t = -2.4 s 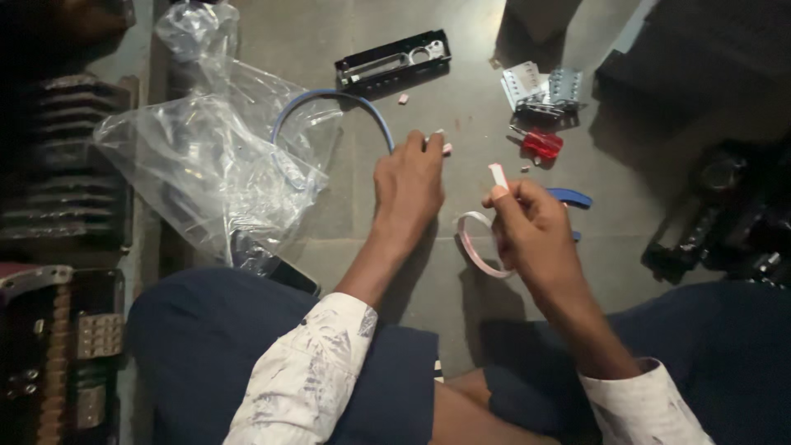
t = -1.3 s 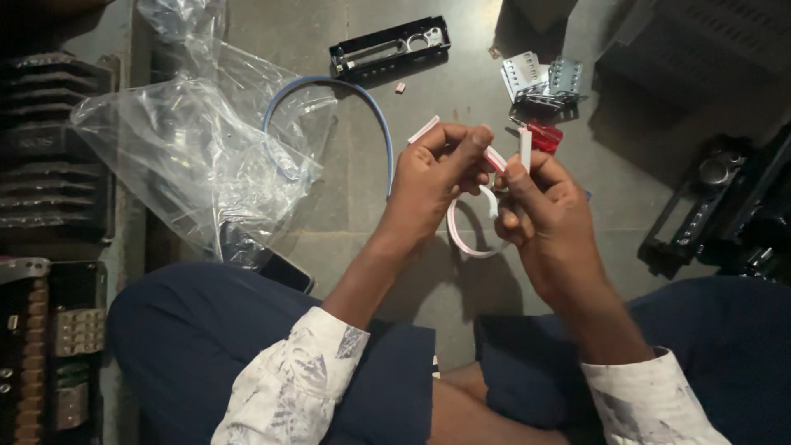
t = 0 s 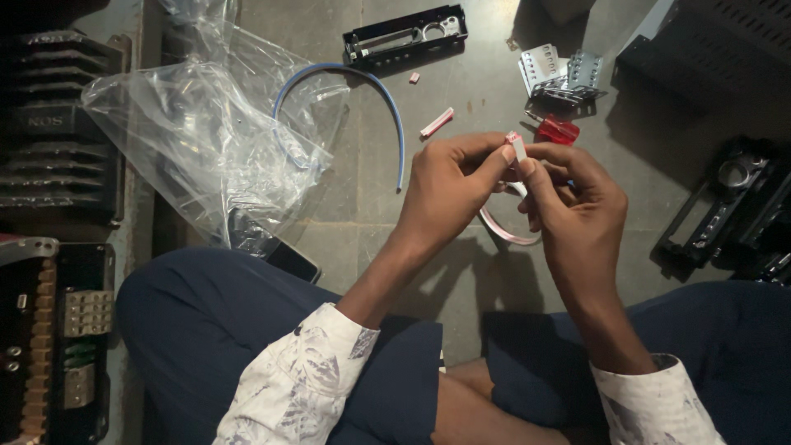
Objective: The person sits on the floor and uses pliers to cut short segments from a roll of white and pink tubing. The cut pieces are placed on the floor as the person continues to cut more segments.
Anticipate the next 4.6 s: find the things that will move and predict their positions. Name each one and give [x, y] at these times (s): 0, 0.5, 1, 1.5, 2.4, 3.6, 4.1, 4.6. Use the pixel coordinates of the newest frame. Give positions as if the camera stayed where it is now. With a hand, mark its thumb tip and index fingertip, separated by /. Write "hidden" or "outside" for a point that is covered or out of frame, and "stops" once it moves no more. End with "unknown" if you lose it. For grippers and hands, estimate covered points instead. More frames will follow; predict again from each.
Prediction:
coiled white and pink tubing: [509, 210] [511, 211] [504, 204] [505, 199] [511, 199] [541, 96] [530, 116] [444, 77]
blue-handled cutting pliers: [600, 198] [600, 198] [600, 198] [600, 198] [600, 198] [600, 198] [600, 198] [536, 197]
short white and pink tubing segment: [510, 148] [509, 154] [495, 137] [506, 142] [475, 180] hidden hidden hidden
left hand: [513, 146]/[523, 141] [511, 152]/[516, 155] [497, 133]/[503, 133] [509, 144]/[518, 133] [486, 194]/[491, 180] [492, 183]/[491, 186] [460, 167]/[460, 172] [442, 131]/[449, 139]
right hand: [526, 165]/[523, 151] [517, 166]/[512, 156] [510, 173]/[504, 164] [514, 173]/[514, 173] [499, 205]/[509, 188] [506, 189]/[511, 168] [515, 196]/[523, 168] [538, 225]/[546, 193]

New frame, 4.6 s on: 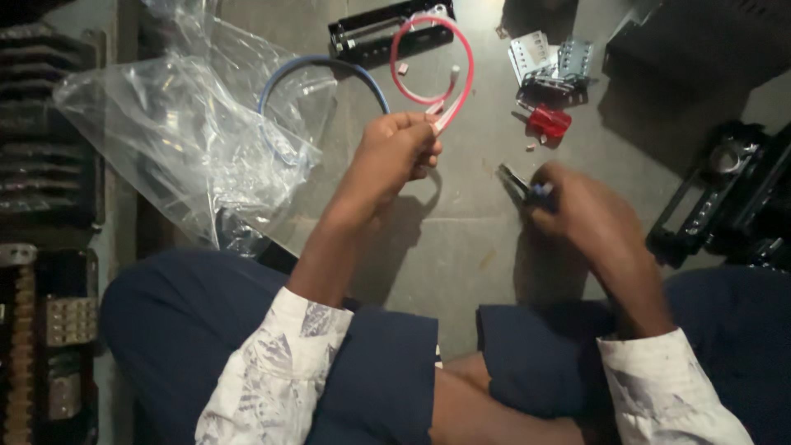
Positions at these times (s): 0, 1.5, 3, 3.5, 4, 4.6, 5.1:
coiled white and pink tubing: [433, 68] [510, 141] [506, 174] [526, 178] [529, 174] [534, 183] [525, 184]
blue-handled cutting pliers: [529, 189] [489, 182] [485, 180] [493, 158] [499, 166] [504, 161] [499, 165]
left hand: [432, 124]/[440, 132] [467, 162]/[478, 146] [460, 169]/[476, 158] [475, 152]/[487, 126] [467, 166]/[502, 131] [480, 148]/[474, 128] [477, 156]/[477, 153]
right hand: [532, 217]/[539, 184] [486, 204]/[488, 163] [485, 205]/[482, 167] [502, 193]/[497, 154] [501, 207]/[497, 163] [502, 196]/[504, 182] [499, 197]/[500, 179]

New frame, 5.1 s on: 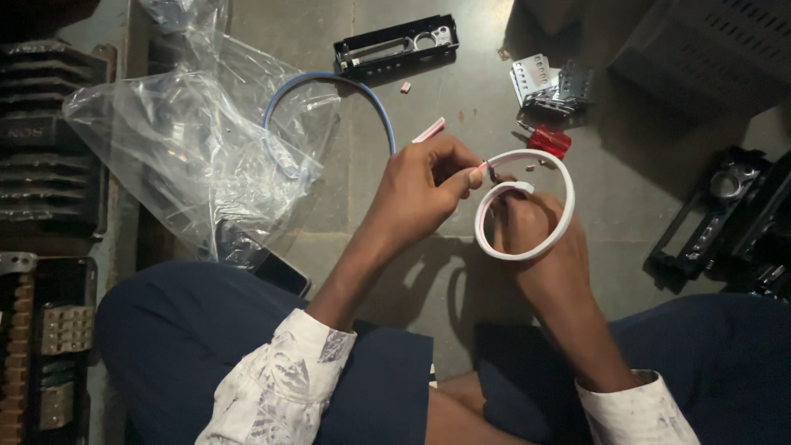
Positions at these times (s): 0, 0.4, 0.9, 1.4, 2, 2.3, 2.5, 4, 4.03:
coiled white and pink tubing: [524, 204] [522, 209] [542, 179] [523, 165] [506, 162] [516, 168] [518, 165] [498, 176] [497, 176]
blue-handled cutting pliers: [497, 185] [496, 190] [492, 185] [497, 197] [486, 208] [482, 209] [495, 204] [482, 219] [481, 220]
left hand: [476, 174]/[477, 171] [479, 182]/[477, 180] [480, 175]/[474, 179] [479, 173]/[477, 175] [469, 177]/[468, 179] [467, 176]/[464, 179] [463, 176]/[462, 178] [457, 194]/[452, 199] [459, 195]/[452, 199]
right hand: [498, 215]/[499, 197] [494, 217]/[498, 178] [487, 194]/[490, 181] [492, 212]/[500, 200] [484, 234]/[491, 188] [488, 244]/[486, 182] [495, 224]/[486, 179] [472, 225]/[474, 214] [470, 223]/[477, 213]

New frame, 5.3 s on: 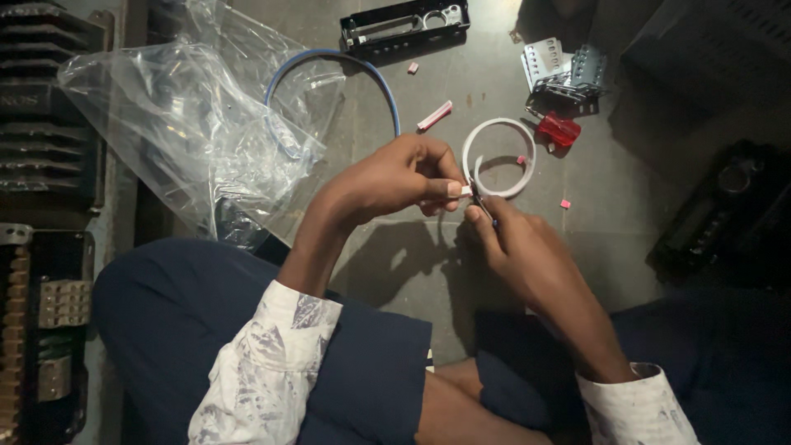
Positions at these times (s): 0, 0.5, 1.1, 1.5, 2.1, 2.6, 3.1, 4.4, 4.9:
coiled white and pink tubing: [499, 158] [491, 159] [491, 159] [515, 180] [531, 173] [540, 163] [504, 138] [497, 157] [496, 157]
blue-handled cutting pliers: [483, 208] [488, 200] [468, 230] [481, 237] stops
short white tubing segment with pink edge: hidden [465, 181] [456, 135] [452, 113] [449, 110] stops
left hand: [462, 191]/[456, 196] [466, 179]/[458, 181] [424, 142]/[417, 137] [453, 123]/[448, 109] [447, 116]/[437, 96] [511, 187]/[515, 163] [501, 142]/[492, 134] [497, 162]/[488, 152] [496, 160]/[489, 151]
right hand: [475, 215]/[479, 205] [476, 210]/[482, 192] [478, 220]/[505, 205] [506, 213]/[519, 207] [523, 203]/[535, 192] [559, 201]/[571, 181] [512, 196]/[522, 182] [499, 213]/[510, 204] [479, 255]/[507, 210]

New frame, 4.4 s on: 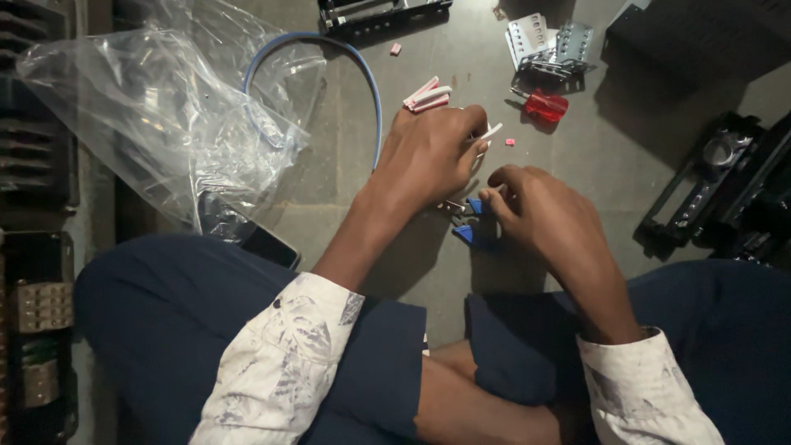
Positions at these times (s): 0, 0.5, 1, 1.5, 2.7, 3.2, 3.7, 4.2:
coiled white and pink tubing: [484, 138] [483, 139] [478, 113] [444, 197] [446, 206] [444, 202] [425, 193] [369, 161]
blue-handled cutting pliers: [470, 220] [475, 215] [461, 223] [569, 129] [568, 143] [563, 140] [560, 139] [555, 112]
left hand: [485, 144]/[476, 134] [483, 141]/[476, 133] [473, 106]/[472, 90] [484, 115]/[484, 121] [505, 129]/[500, 148] [503, 131]/[501, 131] [493, 117]/[491, 132] [481, 113]/[479, 133]
right hand: [488, 195]/[499, 186] [470, 239]/[497, 192] [474, 249]/[467, 204] [524, 134]/[526, 124] [547, 131]/[530, 136] [540, 132]/[522, 128] [536, 150]/[541, 111] [560, 153]/[534, 93]

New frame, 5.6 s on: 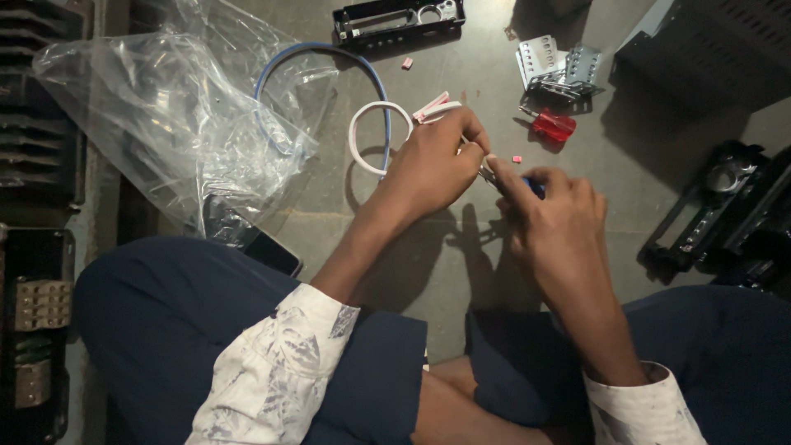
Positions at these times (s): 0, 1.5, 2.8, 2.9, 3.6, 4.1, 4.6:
coiled white and pink tubing: [381, 138] [393, 120] [510, 138] [510, 134] [501, 141] [495, 160] [486, 182]
blue-handled cutting pliers: [517, 184] [520, 196] [556, 193] [576, 168] [524, 199] [516, 214] [507, 230]
left hand: [472, 144]/[475, 145] [481, 145]/[494, 139] [502, 138]/[514, 148] [508, 134]/[518, 137] [482, 141]/[490, 135] [467, 157]/[481, 154] [463, 176]/[477, 182]
right hand: [504, 207]/[491, 155] [494, 205]/[492, 175] [535, 174]/[520, 185] [563, 162]/[540, 169] [509, 207]/[501, 203] [503, 222]/[508, 232] [491, 229]/[502, 234]

